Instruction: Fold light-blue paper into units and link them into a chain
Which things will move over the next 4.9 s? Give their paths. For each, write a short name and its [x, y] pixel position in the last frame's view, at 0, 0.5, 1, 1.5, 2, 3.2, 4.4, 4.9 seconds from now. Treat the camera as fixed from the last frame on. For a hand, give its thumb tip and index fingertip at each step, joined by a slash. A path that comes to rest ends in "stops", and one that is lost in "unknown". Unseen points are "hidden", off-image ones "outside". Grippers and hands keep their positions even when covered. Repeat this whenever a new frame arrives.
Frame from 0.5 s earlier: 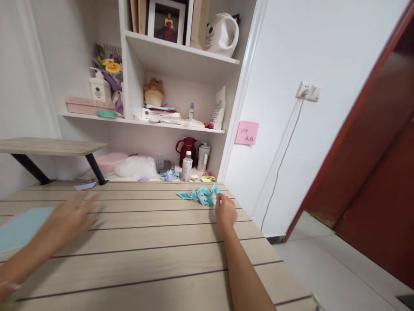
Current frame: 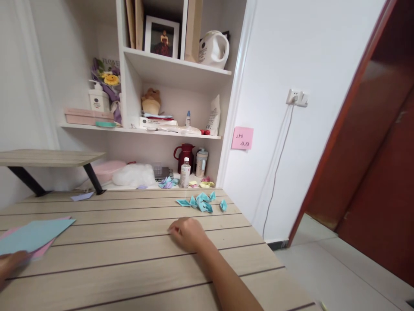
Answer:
light-blue paper sheet: [86, 234] [132, 230] [169, 227] [164, 216] [167, 214] [168, 247] [168, 239] [169, 240]
right hand: [175, 230]/[171, 229] [174, 223]/[181, 205] [180, 217]/[178, 216] [185, 222]/[178, 212] [179, 217]/[180, 214] [169, 241]/[166, 224] [177, 243]/[171, 228] [175, 248]/[169, 229]

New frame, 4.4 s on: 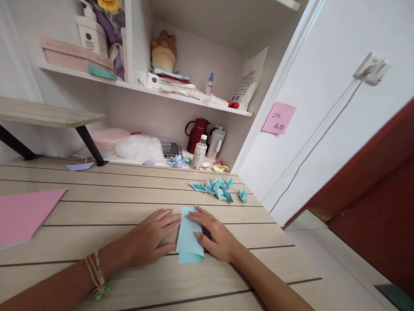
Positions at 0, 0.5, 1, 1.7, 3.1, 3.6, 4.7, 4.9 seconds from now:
light-blue paper sheet: [190, 235] [190, 237] [190, 236] [190, 235] [190, 233] [193, 231] [182, 240] [182, 241]
right hand: [198, 238]/[189, 218] [195, 242]/[187, 219] [193, 242]/[186, 218] [193, 240]/[186, 217] [193, 239]/[190, 214] [195, 225]/[194, 209] [190, 244]/[188, 214] [190, 244]/[188, 214]

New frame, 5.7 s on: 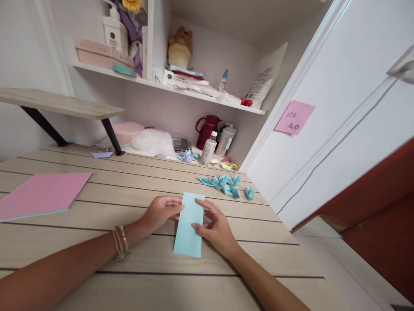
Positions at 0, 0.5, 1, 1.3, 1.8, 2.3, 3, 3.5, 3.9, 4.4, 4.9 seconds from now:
left hand: [185, 208]/[186, 203] [185, 208]/[186, 203] [185, 208]/[186, 203] [185, 208]/[186, 204] [185, 208]/[186, 204] [184, 206]/[186, 202] [185, 207]/[186, 202] [187, 212]/[185, 215] [188, 214]/[183, 220] stops
right hand: [196, 228]/[197, 202] [196, 228]/[197, 202] [196, 228]/[197, 202] [195, 228]/[197, 202] [195, 227]/[197, 202] [200, 215]/[205, 202] [199, 216]/[197, 213] [201, 215]/[198, 212] [203, 212]/[203, 218] [204, 210]/[203, 218] [207, 207]/[204, 209]

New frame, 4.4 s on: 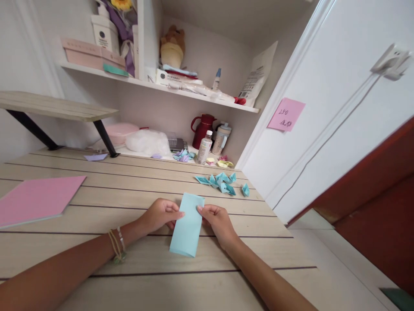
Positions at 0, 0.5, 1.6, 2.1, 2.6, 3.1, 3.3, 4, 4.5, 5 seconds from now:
light-blue paper sheet: [187, 225] [189, 226] [189, 214] [186, 208] [185, 204] [184, 195] [191, 210] [197, 204] [198, 199] [199, 199]
left hand: [185, 214]/[181, 220] [186, 216]/[182, 222] [183, 206]/[179, 212] [181, 202]/[178, 206] [179, 200]/[177, 203] [179, 199]/[180, 203] [183, 208]/[183, 211] [183, 218]/[186, 204] [186, 227]/[190, 207] [185, 226]/[190, 206]
right hand: [200, 209]/[200, 217] [204, 205]/[201, 208] [200, 208]/[200, 224] [195, 211]/[197, 224] [195, 210]/[197, 222] [199, 224]/[196, 199] [199, 233]/[192, 220] [197, 225]/[197, 220] [196, 209]/[200, 212] [197, 208]/[200, 211]

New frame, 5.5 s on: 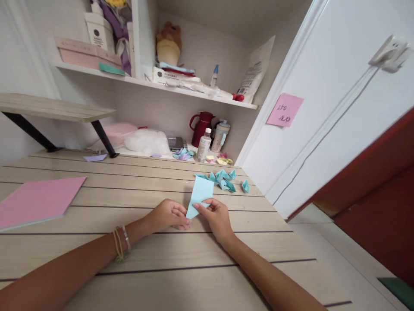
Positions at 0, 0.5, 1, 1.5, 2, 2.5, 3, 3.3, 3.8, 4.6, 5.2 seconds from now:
light-blue paper sheet: [200, 196] [200, 197] [200, 197] [196, 195] [197, 195] [198, 195] [189, 208] [184, 215] [189, 205] [189, 202] [189, 202]
left hand: [191, 223]/[189, 220] [192, 225]/[189, 221] [195, 221]/[192, 225] [193, 219]/[192, 222] [193, 219]/[191, 221] [189, 217]/[184, 221] [175, 192]/[182, 191] [183, 208]/[182, 200] [185, 214]/[188, 200] stops
right hand: [197, 206]/[201, 208] [198, 205]/[205, 197] [197, 207]/[214, 187] [195, 213]/[207, 189] [197, 211]/[202, 196] [205, 203]/[200, 209] [205, 215]/[197, 208] [196, 226]/[191, 215] [200, 217]/[198, 213] [199, 208]/[197, 206] [198, 208]/[197, 208]

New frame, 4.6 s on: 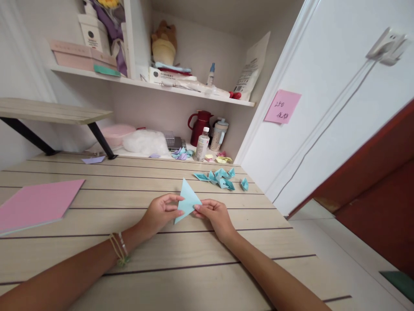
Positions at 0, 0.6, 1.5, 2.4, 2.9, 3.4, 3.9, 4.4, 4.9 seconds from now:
light-blue paper sheet: [188, 201] [188, 202] [187, 216] [189, 195] [192, 197] [186, 211] [186, 209] stops
left hand: [185, 213]/[183, 201] [184, 213]/[183, 200] [187, 214]/[186, 200] [189, 204]/[189, 209] [172, 191]/[175, 193] [180, 205]/[186, 201] [190, 223]/[190, 203] [191, 225]/[190, 203] [189, 214]/[190, 200]
right hand: [197, 208]/[195, 206] [197, 207]/[196, 208] [192, 226]/[197, 228] [190, 208]/[191, 213] [195, 207]/[198, 215] [193, 216]/[195, 218] [194, 208]/[195, 201] [191, 210]/[193, 200] [195, 208]/[194, 199]

